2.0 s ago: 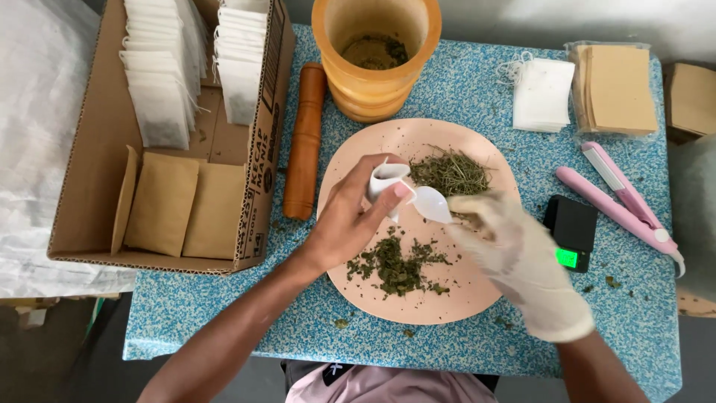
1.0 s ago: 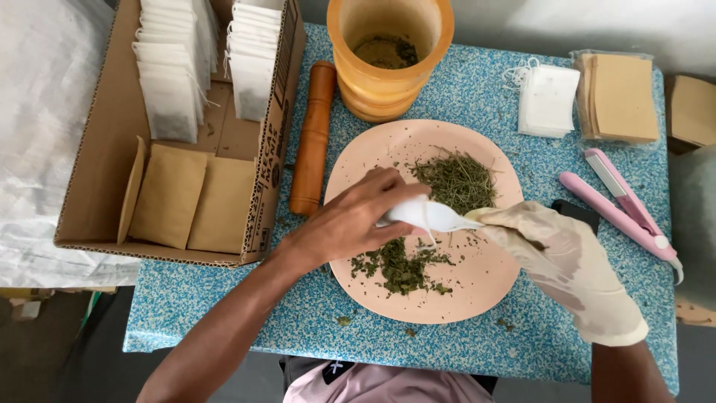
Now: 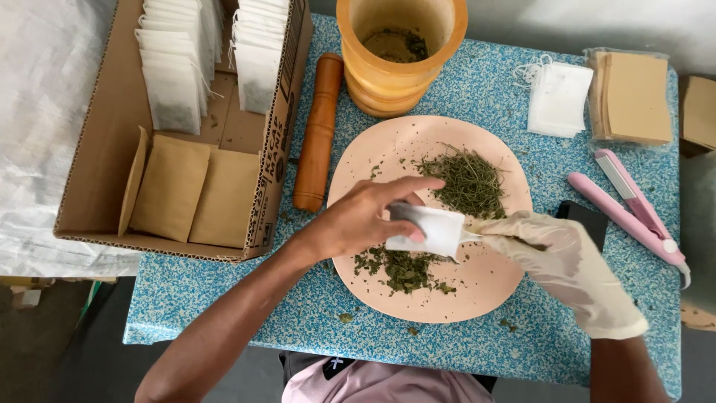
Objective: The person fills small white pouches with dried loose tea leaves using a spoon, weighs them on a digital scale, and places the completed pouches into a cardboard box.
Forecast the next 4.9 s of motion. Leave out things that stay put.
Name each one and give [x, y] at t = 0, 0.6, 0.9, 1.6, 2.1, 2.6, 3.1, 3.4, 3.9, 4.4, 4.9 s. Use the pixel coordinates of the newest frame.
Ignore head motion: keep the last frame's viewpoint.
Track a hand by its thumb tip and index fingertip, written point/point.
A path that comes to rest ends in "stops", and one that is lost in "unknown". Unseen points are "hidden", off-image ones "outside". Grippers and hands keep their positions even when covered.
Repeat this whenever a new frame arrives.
white plastic spoon: [469, 236] [466, 247] [469, 249] [461, 256] [484, 259] [464, 248] [465, 251] [460, 256] [463, 254] [471, 251] [466, 234]
small white drawstring pouch: [426, 231] [425, 238] [421, 239] [421, 245] [411, 234] [418, 236] [414, 238] [418, 245] [417, 240] [410, 232] [410, 210]
left hand: [417, 234]/[438, 183] [419, 244]/[442, 200] [414, 243]/[438, 200] [415, 250]/[443, 212] [404, 235]/[432, 196] [419, 251]/[440, 203] [415, 245]/[442, 210] [419, 251]/[445, 213] [413, 242]/[438, 198] [408, 233]/[434, 196] [409, 203]/[427, 178]
right hand: [488, 251]/[477, 230] [479, 257]/[468, 244] [485, 257]/[475, 242] [476, 263]/[467, 248] [508, 269]/[498, 254] [481, 263]/[472, 245] [486, 265]/[474, 253] [481, 269]/[470, 251] [479, 269]/[471, 251] [490, 265]/[480, 251] [478, 240]/[474, 227]

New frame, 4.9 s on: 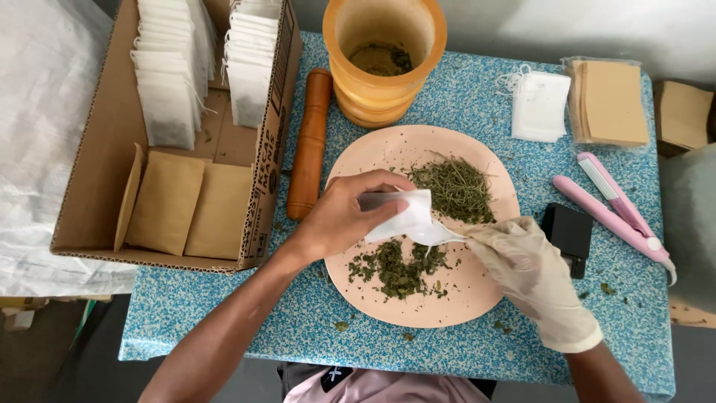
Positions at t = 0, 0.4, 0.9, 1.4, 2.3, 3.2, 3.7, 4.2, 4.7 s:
small white drawstring pouch: [401, 216] [418, 202] [429, 201] [422, 186] [426, 176] [417, 179] [438, 181] [442, 185] [443, 189]
left hand: [400, 209]/[416, 184] [412, 196]/[419, 161] [412, 203]/[422, 192] [404, 189]/[412, 179] [414, 201]/[414, 195] stops
right hand: [468, 243]/[464, 231] [445, 220]/[453, 199] [446, 201]/[448, 193] [430, 204]/[441, 165] [428, 204]/[438, 172] [429, 200]/[437, 176] [431, 200]/[438, 179] [430, 197]/[436, 181] [431, 199]/[436, 186]

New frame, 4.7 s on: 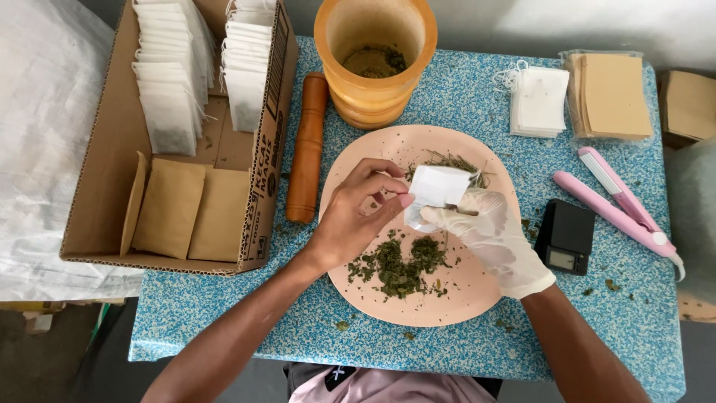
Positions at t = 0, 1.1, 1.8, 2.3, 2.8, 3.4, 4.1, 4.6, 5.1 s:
small white drawstring pouch: [437, 188] [413, 214] [413, 211] [414, 213] [424, 212] [429, 207] [430, 201] [430, 200] [440, 202]
left hand: [407, 199]/[409, 194] [401, 204]/[410, 212] [403, 197]/[402, 207] [404, 200]/[410, 205] [419, 213]/[417, 216] [418, 224]/[419, 214] [416, 213]/[413, 217] [416, 212]/[409, 211] [415, 215]/[416, 213]
right hand: [426, 198]/[432, 186] [446, 198]/[448, 191] [583, 257]/[577, 223] [524, 214]/[519, 191] [438, 201]/[444, 177] [451, 197]/[458, 186] [451, 198]/[458, 192] [447, 197]/[454, 193] [468, 190]/[471, 182]

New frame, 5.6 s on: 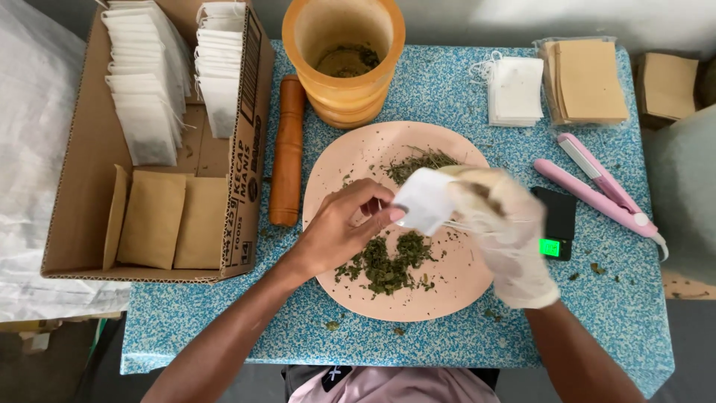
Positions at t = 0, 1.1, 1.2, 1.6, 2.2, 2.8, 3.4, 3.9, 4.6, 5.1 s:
small white drawstring pouch: [423, 200] [559, 207] [559, 206] [558, 205] [571, 205] [415, 200] [407, 201] [241, 117] [211, 112] [214, 115]
left hand: [395, 212]/[398, 205] [384, 201]/[389, 190] [384, 201]/[389, 190] [385, 202]/[391, 189] [387, 202]/[393, 188] [400, 203]/[394, 182] [386, 201]/[394, 181] [229, 108]/[231, 82] [195, 108]/[195, 93] [224, 135]/[216, 93]
right hand: [450, 189]/[457, 180] [598, 198]/[618, 214] [598, 198]/[618, 213] [591, 198]/[611, 213] [610, 200]/[643, 187] [441, 200]/[450, 168] [413, 204]/[413, 189] [295, 116]/[285, 92] [238, 96]/[232, 75] [214, 69]/[224, 51]

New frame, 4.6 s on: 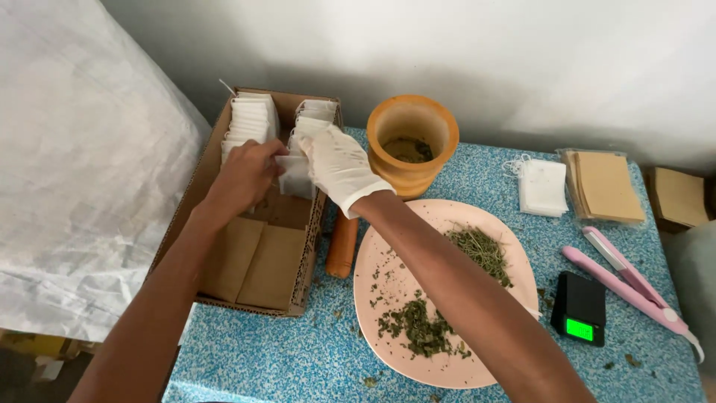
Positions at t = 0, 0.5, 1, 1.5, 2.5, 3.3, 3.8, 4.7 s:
small white drawstring pouch: [294, 176] [298, 178] [324, 180] stops
small white drawstring pouch: [544, 187] [544, 187] [544, 187] [544, 187] [544, 181] [501, 240] [468, 237] [480, 245]
left hand: [278, 171]/[281, 159] [295, 194]/[298, 161] [308, 163]/[305, 146] [472, 225]/[478, 215] [510, 212]/[524, 196] [485, 236]/[464, 252] [459, 244]/[446, 259] [448, 264]/[463, 255]
right hand: [312, 165]/[311, 149] [301, 144]/[309, 132] [331, 168]/[341, 143] [494, 221]/[502, 205] [543, 194]/[547, 185] [515, 233]/[519, 227] [459, 262]/[460, 249] [479, 265]/[478, 250]

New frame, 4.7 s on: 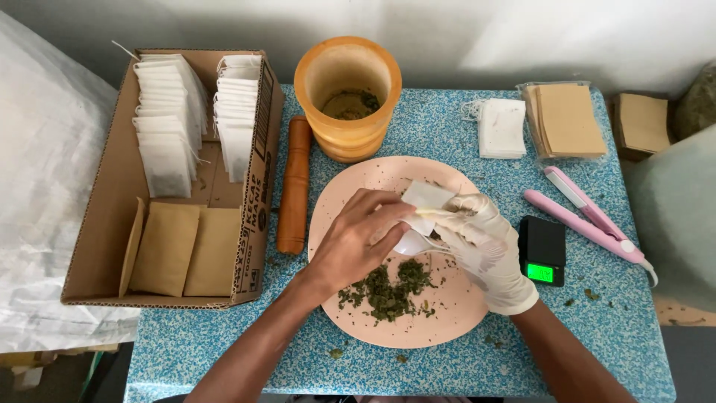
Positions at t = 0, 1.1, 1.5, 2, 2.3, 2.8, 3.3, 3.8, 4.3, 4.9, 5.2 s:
small white drawstring pouch: [426, 205] [409, 212] [418, 210] [406, 227] [412, 231] [410, 226] [408, 232] [406, 231] [412, 238] [408, 244] [406, 247]
left hand: [401, 226]/[415, 215] [405, 222]/[409, 213] [427, 241]/[434, 222] [407, 228]/[409, 217] [409, 229]/[413, 221] [405, 229]/[410, 222] [406, 229]/[410, 224] [411, 238]/[421, 210] [413, 238]/[425, 226] [423, 272]/[425, 211] [417, 264]/[424, 219]
right hand: [434, 223]/[430, 208] [424, 230]/[418, 211] [426, 211]/[426, 204] [426, 216]/[430, 217] [425, 234]/[440, 238] [423, 230]/[442, 245] [424, 244]/[430, 221] [421, 256]/[423, 224] [420, 262]/[421, 230] [422, 271]/[421, 235] [424, 269]/[411, 242]

